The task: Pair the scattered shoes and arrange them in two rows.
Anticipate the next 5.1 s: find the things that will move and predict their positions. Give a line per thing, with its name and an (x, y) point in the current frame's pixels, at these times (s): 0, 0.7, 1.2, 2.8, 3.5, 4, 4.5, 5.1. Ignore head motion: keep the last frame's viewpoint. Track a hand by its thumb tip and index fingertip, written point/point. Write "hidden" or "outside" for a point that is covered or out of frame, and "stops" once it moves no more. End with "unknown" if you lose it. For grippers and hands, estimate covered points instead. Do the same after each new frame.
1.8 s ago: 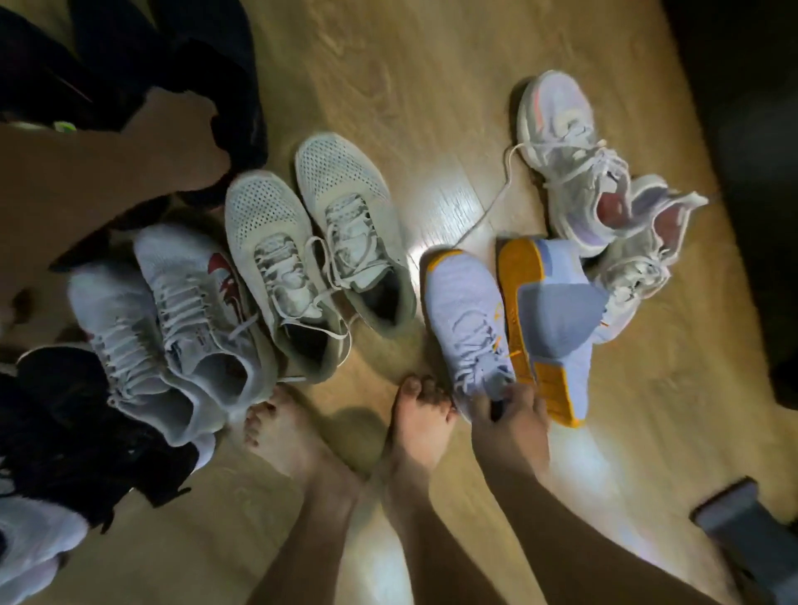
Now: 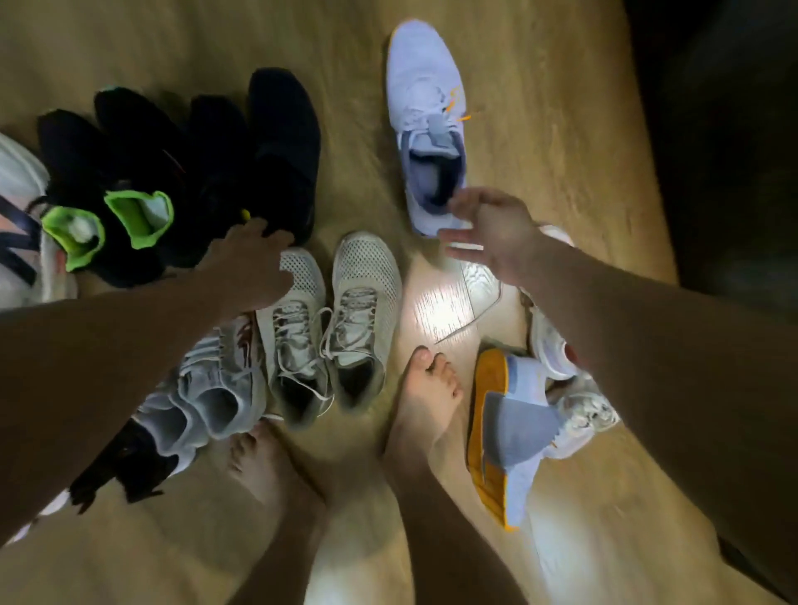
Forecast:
lavender sneaker with orange sole: (509, 433) (497, 433) (462, 326) (362, 128) stops
white and pink sneaker: (550, 318) (550, 318) (550, 318) (550, 318) (550, 318) (547, 302) (520, 322) (479, 322)
white and pink sneaker: (580, 414) (580, 414) (580, 414) hidden hidden (488, 313) (457, 308) (425, 307)
left hand: (289, 268)/(285, 224) (418, 357)/(415, 371) (284, 267)/(266, 243) (476, 290)/(475, 282) (419, 281)/(418, 276) (338, 356)/(348, 333) (301, 367)/(311, 338) (189, 463)/(192, 424)
right hand: (455, 205)/(453, 196) (502, 360)/(509, 371) (482, 343)/(477, 340) unknown

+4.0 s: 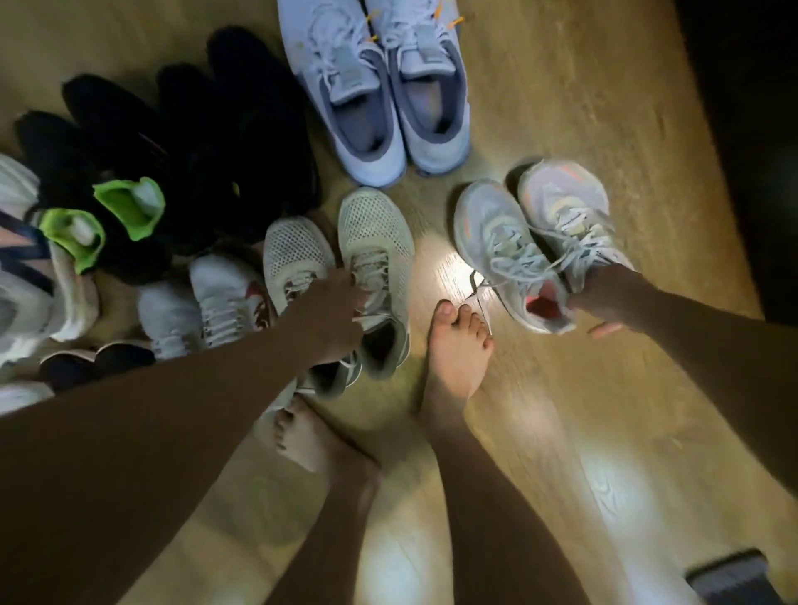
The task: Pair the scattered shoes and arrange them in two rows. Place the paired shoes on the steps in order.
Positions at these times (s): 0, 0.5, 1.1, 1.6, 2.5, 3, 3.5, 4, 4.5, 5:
white and pink sneaker: (575, 231) (546, 256) (499, 266) (495, 277) (503, 273) stops
white and pink sneaker: (511, 256) (477, 253) (441, 259) (432, 264) stops
left hand: (357, 319)/(364, 295) (321, 336)/(327, 306) (231, 442)/(228, 406) (214, 410)/(206, 380) (154, 485)/(137, 432) unknown
right hand: (495, 288)/(498, 289) (510, 294)/(528, 297) (431, 315)/(441, 300) (426, 309)/(437, 309) (361, 405)/(357, 389) unknown

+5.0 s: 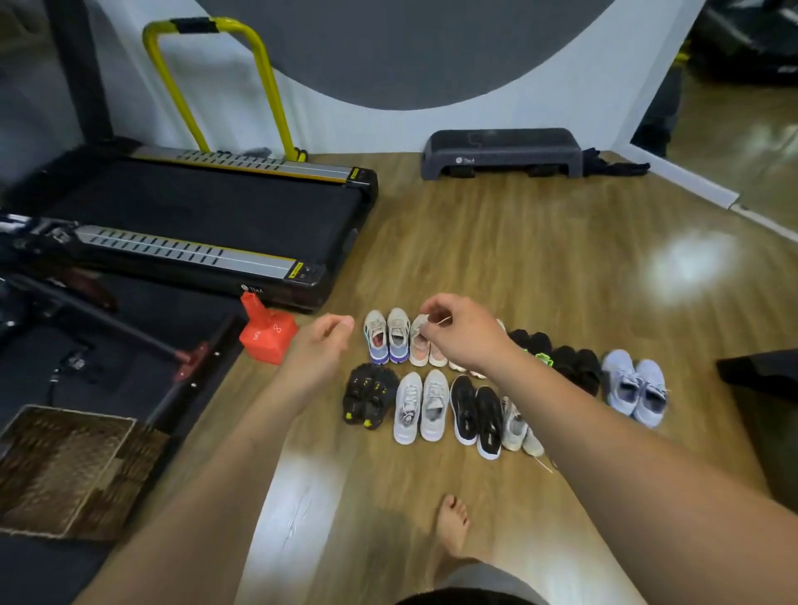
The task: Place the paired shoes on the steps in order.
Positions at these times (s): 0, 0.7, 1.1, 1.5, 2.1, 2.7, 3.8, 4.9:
pair of white running shoes with purple heels: (387, 336) (387, 336) (387, 336) (387, 336) (386, 330) (382, 310) (442, 84) (465, 90)
left hand: (349, 319)/(360, 327) (355, 240)/(356, 243) (345, 223)/(345, 233) (359, 256)/(355, 264) (374, 317)/(370, 323) (366, 291)/(362, 299) (432, 76)/(427, 84) (463, 86)/(457, 95)
right hand: (421, 323)/(418, 314) (417, 255)/(423, 252) (383, 246)/(396, 248) (378, 270)/(386, 275) (379, 330)/(389, 333) (379, 302)/(385, 307) (443, 73)/(450, 81) (468, 89)/(468, 95)

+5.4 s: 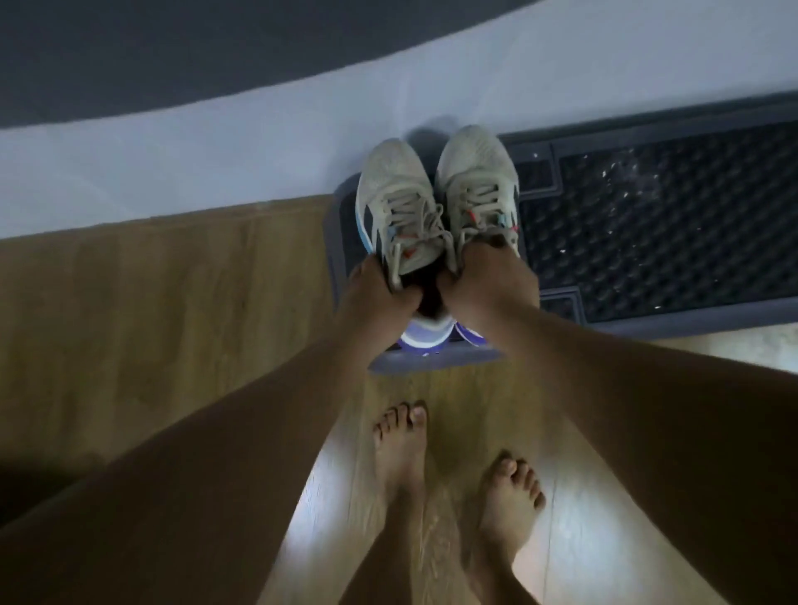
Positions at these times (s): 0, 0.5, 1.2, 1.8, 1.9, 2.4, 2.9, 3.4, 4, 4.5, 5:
left hand: (416, 290)/(400, 270) (443, 288)/(402, 259) unknown
right hand: (439, 266)/(458, 266) (489, 271)/(509, 279) unknown

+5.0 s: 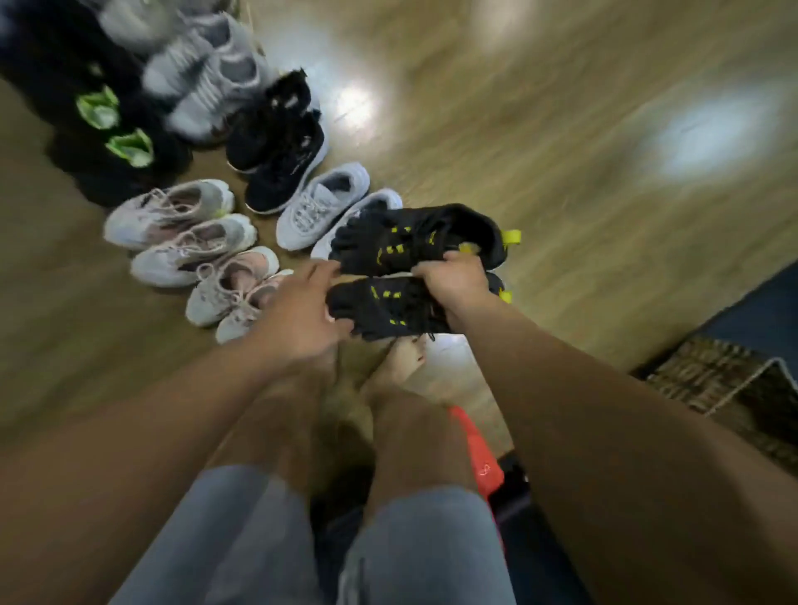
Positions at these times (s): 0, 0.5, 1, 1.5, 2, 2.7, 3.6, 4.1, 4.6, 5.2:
pair of black toe shoes with yellow accents: (418, 271) outside outside outside outside outside outside outside stops
left hand: (350, 322)/(338, 262) outside outside outside outside outside outside outside outside unknown
right hand: (406, 271)/(417, 276) (44, 101)/outside outside outside outside outside outside outside outside unknown

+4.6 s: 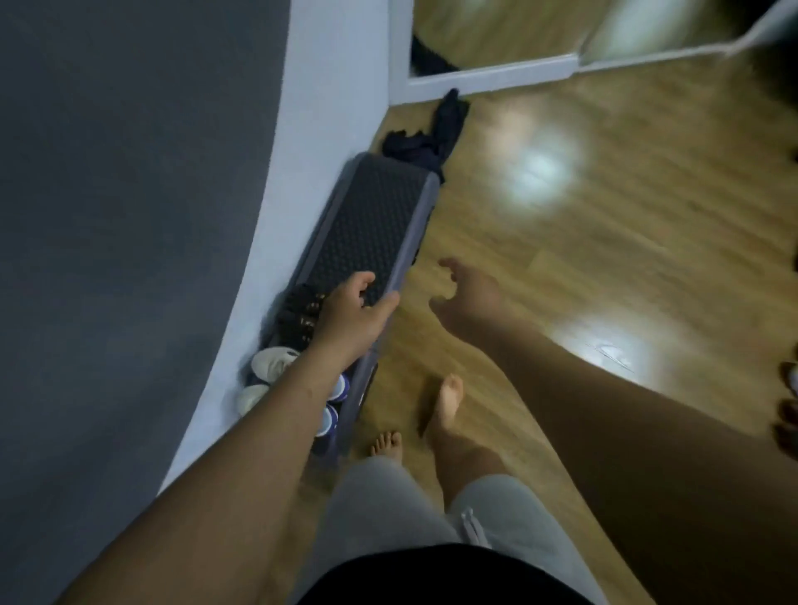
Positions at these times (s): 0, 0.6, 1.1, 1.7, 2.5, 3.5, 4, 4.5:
left hand: (396, 291)/(376, 272) outside outside outside outside outside outside outside
right hand: (434, 295)/(442, 254) outside outside outside outside outside outside outside

